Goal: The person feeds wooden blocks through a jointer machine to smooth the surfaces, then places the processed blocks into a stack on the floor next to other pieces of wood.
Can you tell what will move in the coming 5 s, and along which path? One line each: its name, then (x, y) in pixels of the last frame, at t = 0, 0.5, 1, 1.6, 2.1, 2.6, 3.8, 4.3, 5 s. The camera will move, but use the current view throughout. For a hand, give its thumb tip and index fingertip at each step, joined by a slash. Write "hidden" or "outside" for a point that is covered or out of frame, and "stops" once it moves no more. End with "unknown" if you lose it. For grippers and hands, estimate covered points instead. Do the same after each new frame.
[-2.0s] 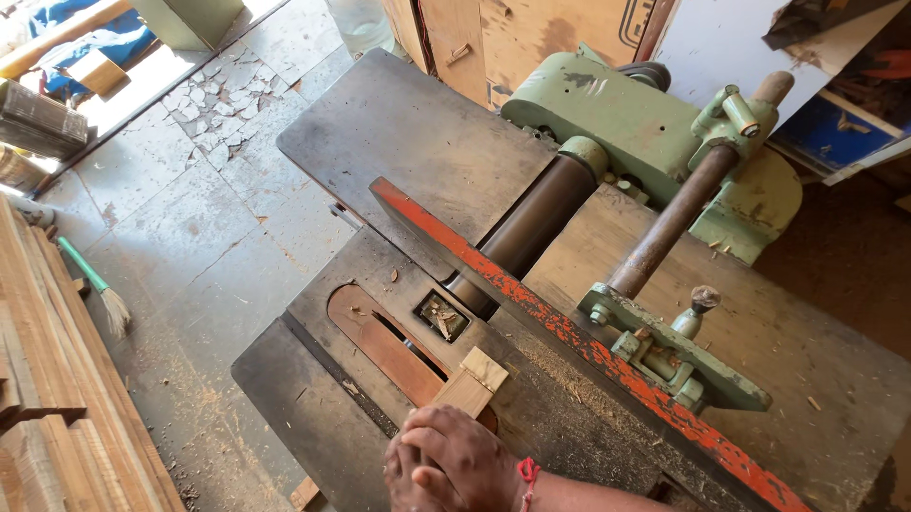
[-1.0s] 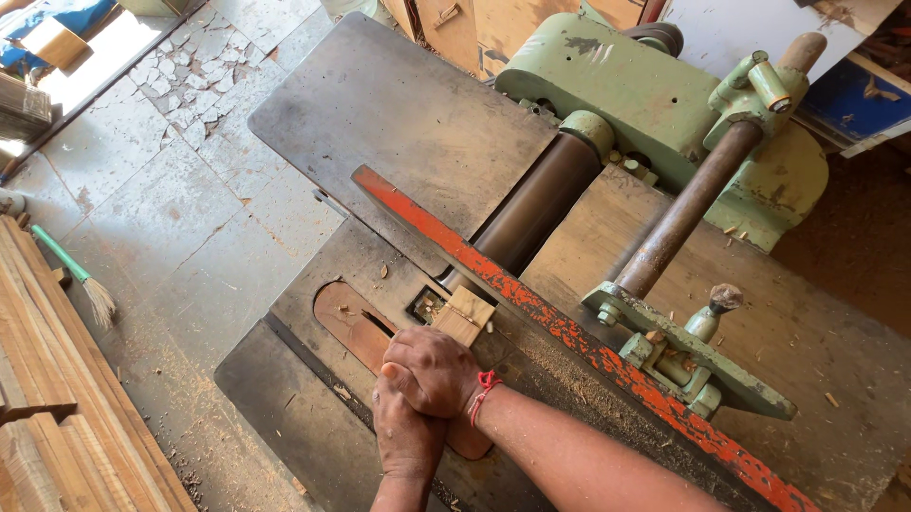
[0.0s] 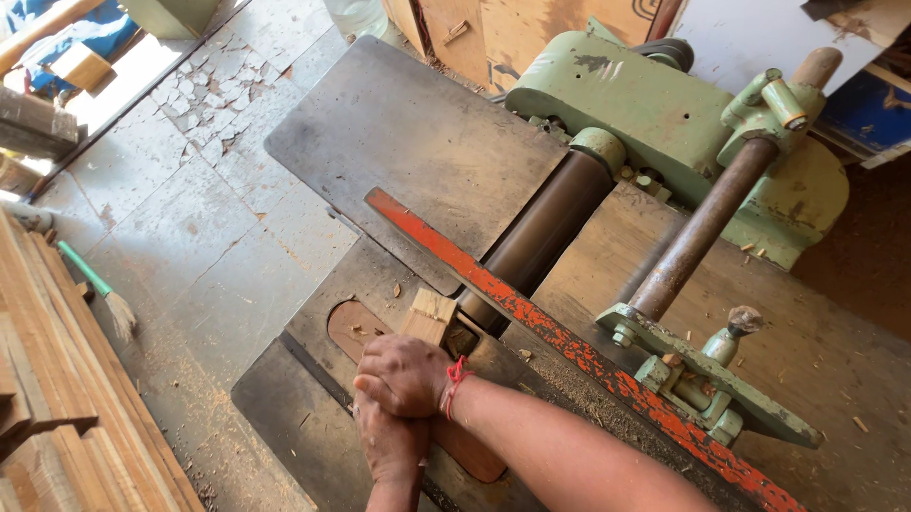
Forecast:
small grooved wooden block: (426, 324) (504, 367) (489, 346) (457, 317) (442, 307) (387, 355) (480, 361) (469, 331) (446, 318)
left hand: (419, 393)/(401, 380) (484, 439)/(454, 405) (463, 408)/(437, 382) (433, 379)/(408, 359) (417, 363)/(392, 343) (428, 433)/(399, 416) (457, 416)/(442, 403) (445, 388)/(432, 375) (427, 377)/(411, 364)
right hand: (360, 386)/(370, 383) (429, 421)/(435, 409) (415, 392)/(421, 383) (380, 355)/(390, 354) (364, 341)/(374, 341) (331, 416)/(364, 420) (401, 400)/(416, 397) (394, 363)/(409, 368) (372, 353)/(386, 359)

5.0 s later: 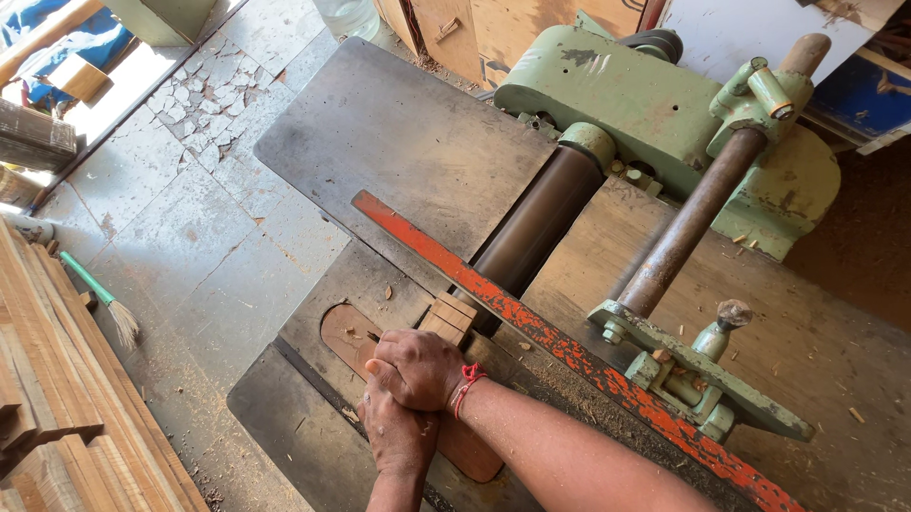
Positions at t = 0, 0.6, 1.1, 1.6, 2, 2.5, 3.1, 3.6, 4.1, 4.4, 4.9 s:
small grooved wooden block: (444, 324) (436, 357) (505, 367) (480, 333) (463, 321) (452, 310) (440, 304) (414, 365) (474, 429) (484, 422) (475, 356)
left hand: (427, 384)/(410, 372) (426, 423)/(407, 410) (490, 434)/(462, 404) (458, 396)/(433, 374) (443, 381)/(415, 357) (430, 370)/(409, 352) (420, 360)/(399, 344) (399, 430)/(387, 420) (445, 477)/(447, 462) (461, 466)/(453, 449) (459, 418)/(442, 398)
right hand: (369, 364)/(385, 369) (361, 419)/(380, 416) (431, 416)/(442, 412) (406, 372)/(417, 372) (387, 355)/(400, 357) (374, 342)/(390, 348) (360, 336)/(381, 343) (351, 439)/(363, 424) outside/(416, 493) (403, 494)/(414, 478) (393, 399)/(413, 398)

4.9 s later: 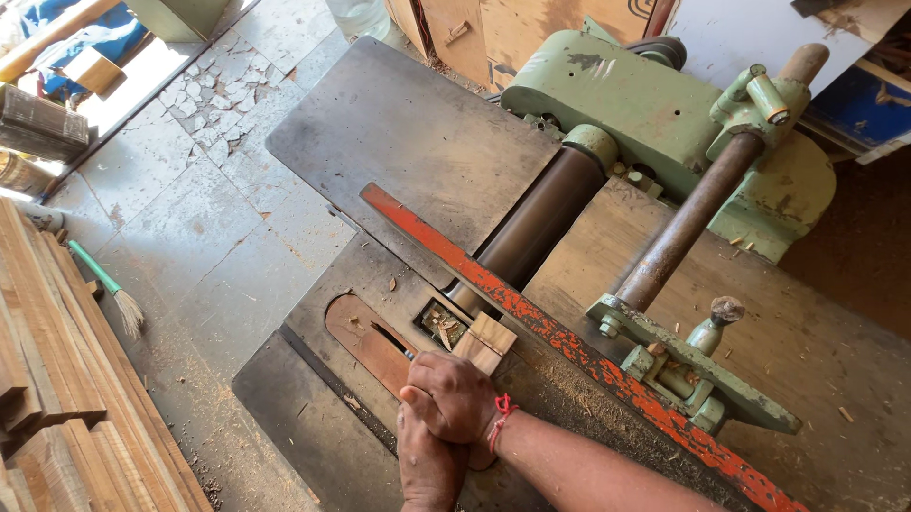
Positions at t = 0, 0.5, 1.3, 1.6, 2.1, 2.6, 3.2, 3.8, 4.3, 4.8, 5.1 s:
small grooved wooden block: (478, 351) (457, 324) (438, 316) (428, 315) (481, 381) (499, 357) (461, 324) (446, 316) (433, 307) (416, 300) (445, 367)
left hand: (462, 413)/(445, 393) (442, 390)/(426, 373) (425, 380)/(404, 361) (418, 378)/(398, 364) (464, 445)/(452, 425) (480, 425)/(457, 397) (437, 388)/(417, 365) (423, 377)/(403, 354) (408, 366)/(387, 341) (398, 358)/(380, 344) (434, 431)/(417, 413)
right hand: (400, 390)/(418, 391) (377, 364)/(397, 368) (358, 355)/(373, 357) (350, 359)/(372, 361) (403, 430)/(417, 431) (426, 391)/(435, 394) (382, 354)/(396, 363) (366, 339)/(386, 350) (350, 328)/(372, 340) (335, 329)/(358, 339) (368, 414)/(389, 416)

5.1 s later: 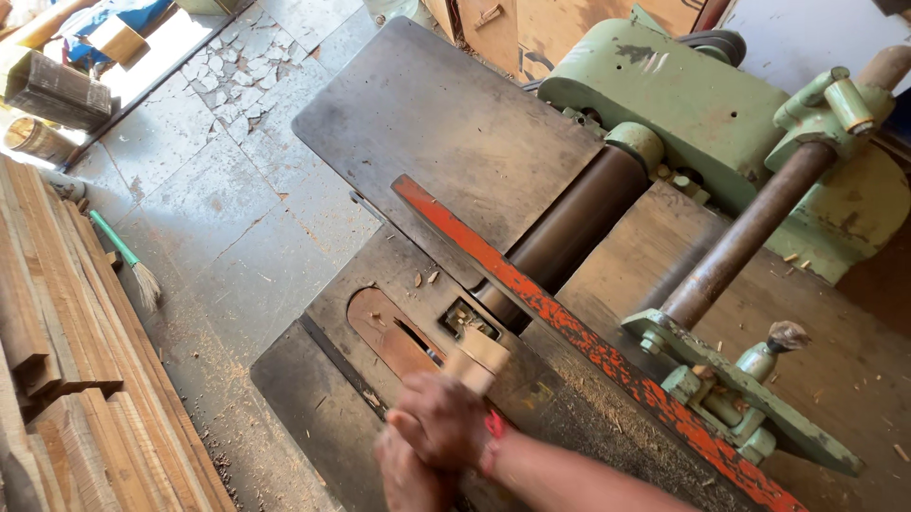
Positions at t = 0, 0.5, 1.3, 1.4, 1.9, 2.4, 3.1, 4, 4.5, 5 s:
small grooved wooden block: (471, 367) (541, 380) (481, 299) (474, 297) (435, 386) (473, 483) outside outside outside outside
left hand: (456, 430)/(439, 411) (515, 444)/(490, 413) (449, 357)/(429, 333) (441, 355)/(424, 332) (466, 439)/(442, 416) outside/(434, 450) outside outside outside outside
right hand: (394, 412)/(413, 415) (467, 408)/(474, 412) (400, 316)/(416, 329) (393, 313)/(409, 327) (379, 464)/(404, 457) (576, 451)/(577, 504) (522, 506)/outside unknown

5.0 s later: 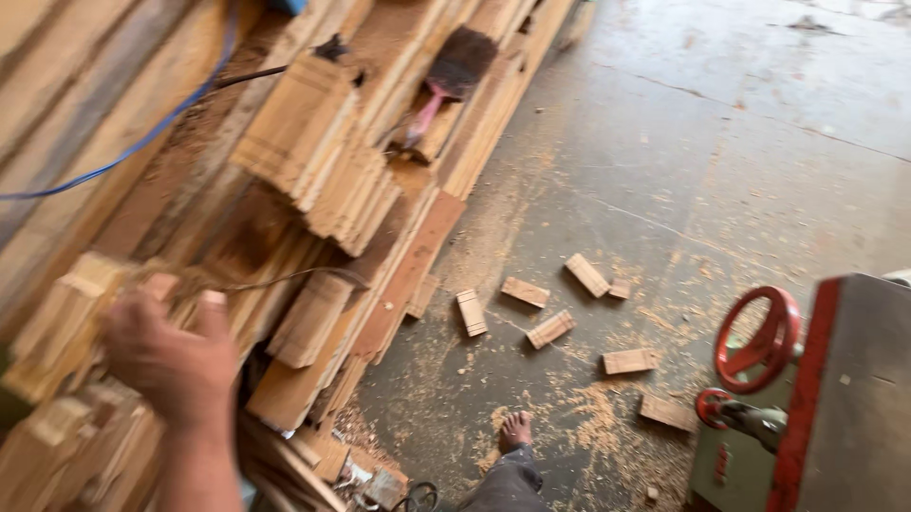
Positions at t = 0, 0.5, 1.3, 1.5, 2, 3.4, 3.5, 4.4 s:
small grooved wooden block: (310, 320) (307, 320) outside outside outside outside outside outside
left hand: (222, 303)/(176, 292) (313, 351)/(269, 323) outside/(844, 478) outside/(857, 478) outside outside outside outside

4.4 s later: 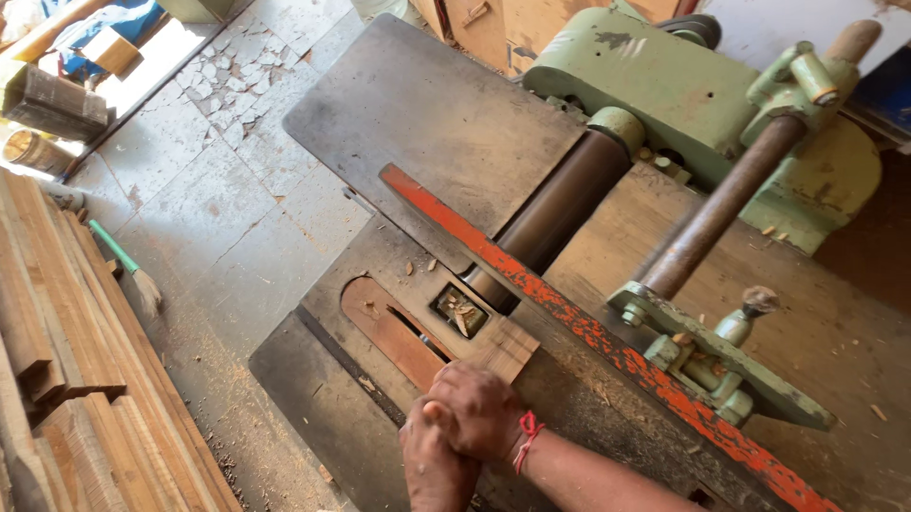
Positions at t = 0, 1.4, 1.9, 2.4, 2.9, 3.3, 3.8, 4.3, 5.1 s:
small grooved wooden block: (497, 357) (458, 301) (449, 289) (418, 346) (471, 383) (480, 370) (488, 351) (481, 328) (450, 309)
left hand: (470, 421)/(458, 402) (424, 370)/(417, 351) (416, 355)/(407, 339) (408, 430)/(374, 416) (443, 452)/(421, 430) (466, 443)/(452, 418) (464, 413)/(464, 405) (462, 396)/(453, 380) (436, 378)/(422, 361)
right hand: (422, 408)/(432, 401) (379, 336)/(397, 339) (370, 323)/(390, 328) (353, 412)/(361, 396) (415, 485)/(413, 447) (437, 462)/(435, 428) (409, 399)/(425, 396) (406, 369)/(421, 372) (381, 353)/(395, 356)

